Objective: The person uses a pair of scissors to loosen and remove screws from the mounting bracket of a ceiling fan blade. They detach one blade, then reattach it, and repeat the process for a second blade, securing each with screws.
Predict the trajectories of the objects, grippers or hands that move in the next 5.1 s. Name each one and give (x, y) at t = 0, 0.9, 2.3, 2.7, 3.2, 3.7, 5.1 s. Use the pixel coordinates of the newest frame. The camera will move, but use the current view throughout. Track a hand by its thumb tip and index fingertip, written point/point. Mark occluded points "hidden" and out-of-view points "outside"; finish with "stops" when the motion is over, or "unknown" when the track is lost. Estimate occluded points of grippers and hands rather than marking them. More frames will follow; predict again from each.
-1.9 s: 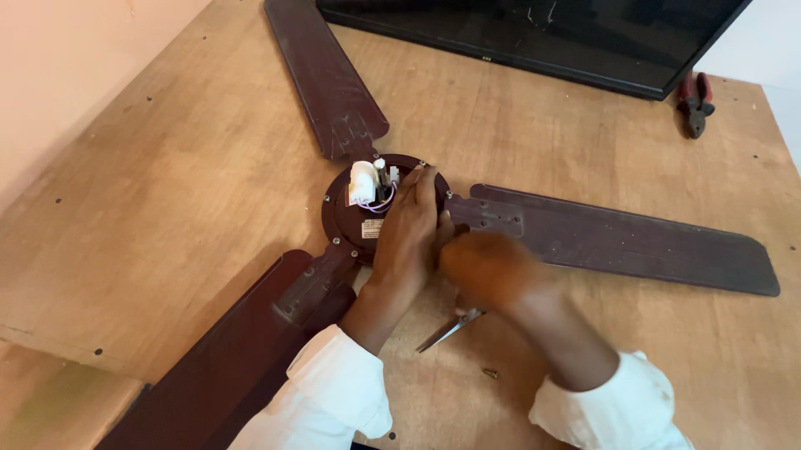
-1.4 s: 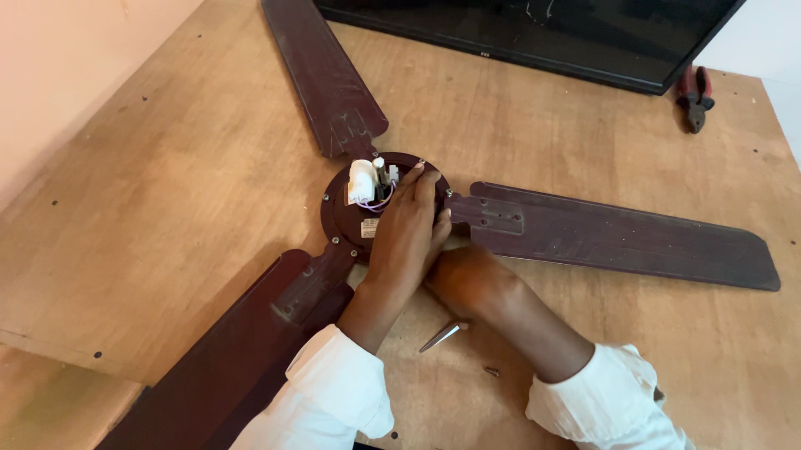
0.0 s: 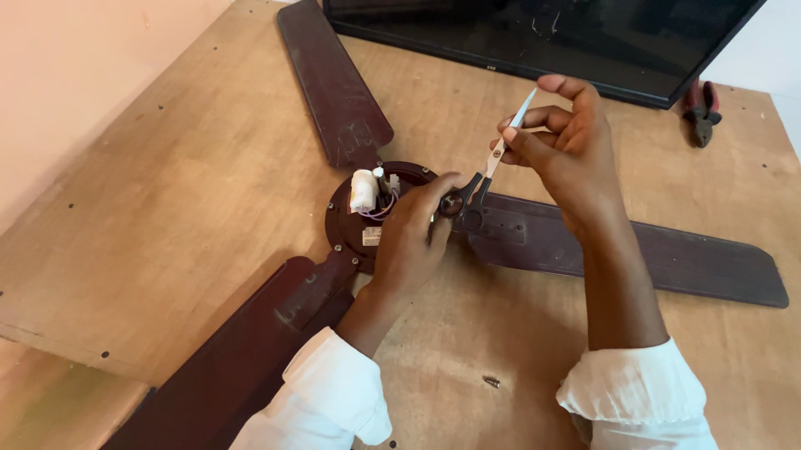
black-handled scissors: (488, 169) (491, 146) (474, 140) (474, 144) (471, 146) stops
left hand: (446, 213)/(456, 172) (434, 192)/(431, 150) (456, 189)/(463, 170) (454, 190)/(462, 173) (452, 190)/(462, 173) (451, 191)/(461, 171) (448, 198)/(464, 175)
right hand: (513, 127)/(540, 88) (482, 159)/(483, 145) (471, 134)/(497, 125) (472, 134)/(498, 131) (469, 138)/(498, 132) (468, 137)/(493, 130) (468, 143)/(493, 123)

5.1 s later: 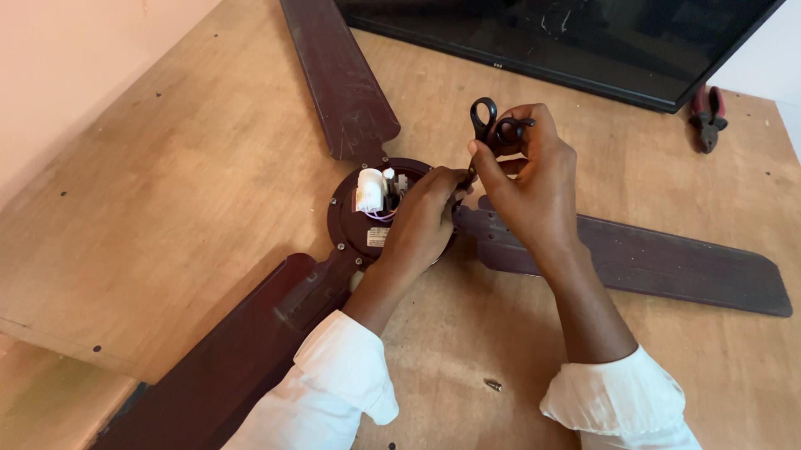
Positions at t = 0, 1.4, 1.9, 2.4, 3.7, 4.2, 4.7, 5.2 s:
black-handled scissors: (481, 150) (477, 154) (486, 158) (483, 174) (478, 158) (469, 162) (476, 150) (478, 148)
left hand: (452, 198)/(469, 175) (447, 204)/(466, 185) (442, 211)/(470, 188) (454, 207)/(476, 185) (443, 210)/(471, 175) (460, 185)/(473, 162) (459, 197)/(472, 169) (457, 197)/(469, 166)
right hand: (475, 143)/(501, 123) (516, 132)/(493, 116) (495, 129)/(498, 114) (498, 133)/(500, 108) (488, 136)/(474, 116) (502, 123)/(490, 94) (492, 128)/(482, 104) (501, 120)/(491, 97)

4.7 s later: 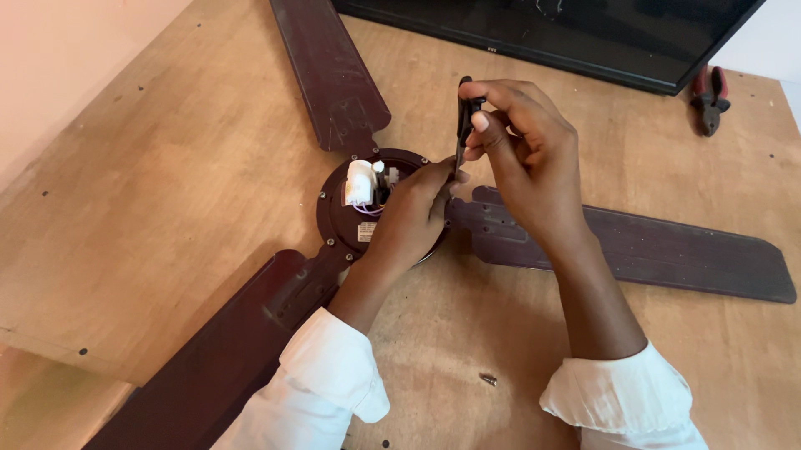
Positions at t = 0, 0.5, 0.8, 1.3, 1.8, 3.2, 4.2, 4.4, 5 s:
black-handled scissors: (462, 138) (465, 136) (477, 129) (466, 137) (467, 153) (467, 150) (470, 169) (475, 162) (467, 155)
left hand: (448, 187)/(462, 158) (446, 187)/(459, 154) (456, 184)/(458, 167) (445, 188)/(460, 167) (442, 199)/(464, 172) (439, 200)/(463, 171) (444, 207)/(466, 161) (439, 210)/(468, 163) (436, 214)/(465, 163)
right hand: (478, 114)/(467, 89) (488, 105)/(477, 81) (505, 95)/(499, 62) (487, 110)/(477, 81) (456, 132)/(467, 108) (479, 119)/(493, 107) (477, 129)/(483, 115) (482, 120)/(486, 97) (484, 115)/(507, 112)

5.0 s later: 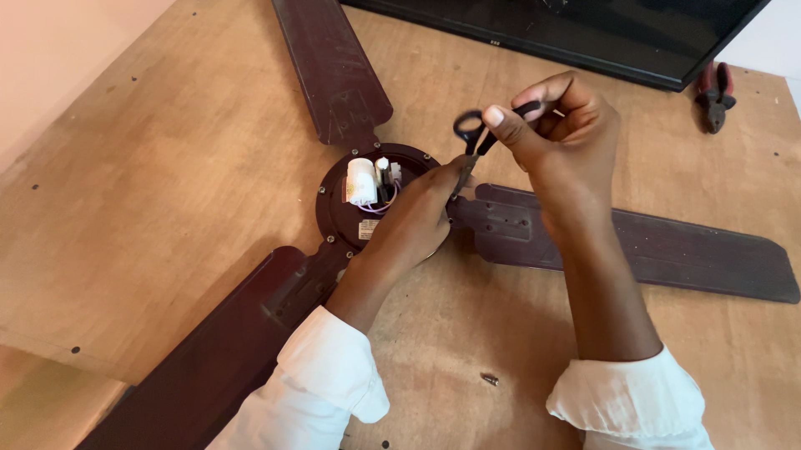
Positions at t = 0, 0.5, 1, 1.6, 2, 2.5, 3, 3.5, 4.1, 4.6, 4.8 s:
right hand: (492, 110)/(516, 108) (476, 115)/(476, 100) (477, 119)/(486, 98) (478, 115)/(479, 82) (490, 115)/(472, 102) (497, 109)/(486, 103) (465, 117)/(473, 106) (463, 138)/(472, 108) (476, 121)/(486, 106) (479, 115)/(503, 120) (471, 122)/(489, 121)

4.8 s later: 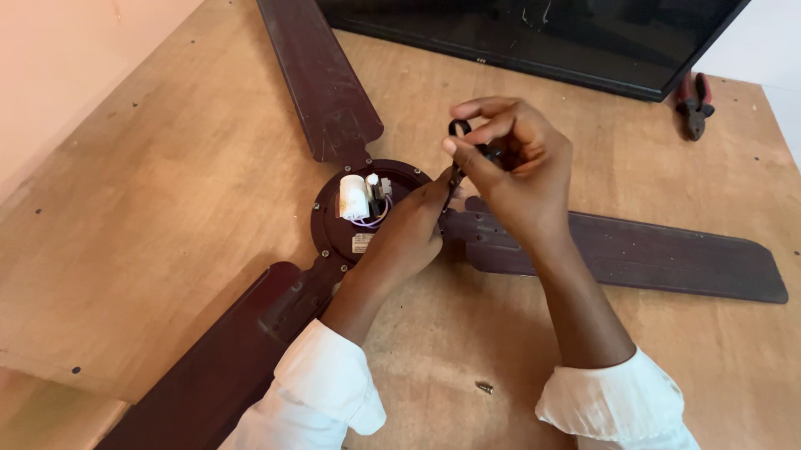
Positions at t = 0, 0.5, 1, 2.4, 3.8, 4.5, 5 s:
black-handled scissors: (457, 169) (453, 169) (467, 170) (460, 167) (448, 166) (450, 185) (483, 170)
left hand: (427, 225)/(458, 163) (430, 222)/(453, 163) (426, 229)/(458, 167) (427, 224)/(455, 173) (430, 224)/(449, 188) (427, 229)/(447, 163) (424, 227)/(454, 166)
right hand: (452, 140)/(469, 138) (443, 162)/(455, 134) (451, 144)/(466, 105) (474, 157)/(458, 107) (434, 180)/(447, 149) (442, 137)/(478, 150) (504, 121)/(477, 121)

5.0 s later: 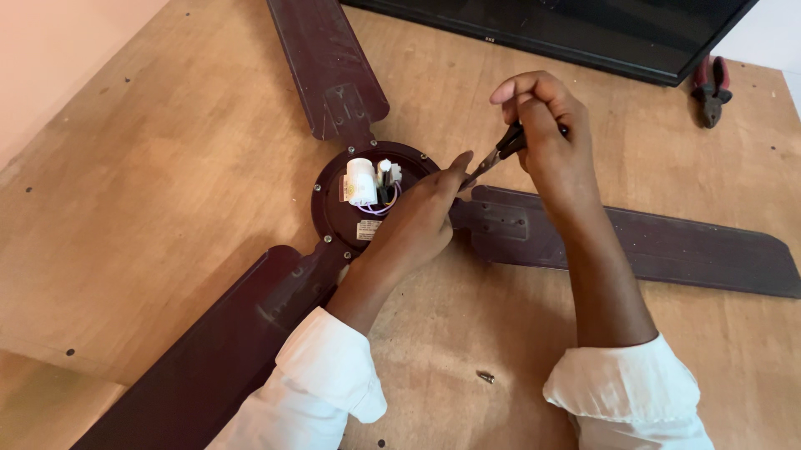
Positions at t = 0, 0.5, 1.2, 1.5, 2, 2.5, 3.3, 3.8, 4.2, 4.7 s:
black-handled scissors: (498, 153) (481, 152) (476, 153) (477, 155) (490, 168) (492, 176) (469, 160) (487, 148) (486, 145) (469, 154)
left hand: (432, 213)/(465, 149) (439, 209)/(467, 171) (439, 208)/(467, 160) (440, 206)/(470, 158) (441, 210)/(473, 171) (441, 219)/(471, 171) (440, 207)/(470, 173) (439, 209)/(469, 160) (440, 210)/(469, 162) (438, 200)/(462, 169)
right hand: (522, 100)/(494, 100) (486, 116)/(473, 110) (482, 143)/(470, 113) (470, 118)/(482, 96) (502, 117)/(507, 119) (513, 140)/(513, 115) (472, 149)/(493, 145) (485, 126)/(512, 159) (484, 129)/(512, 131) (469, 165)/(461, 103)

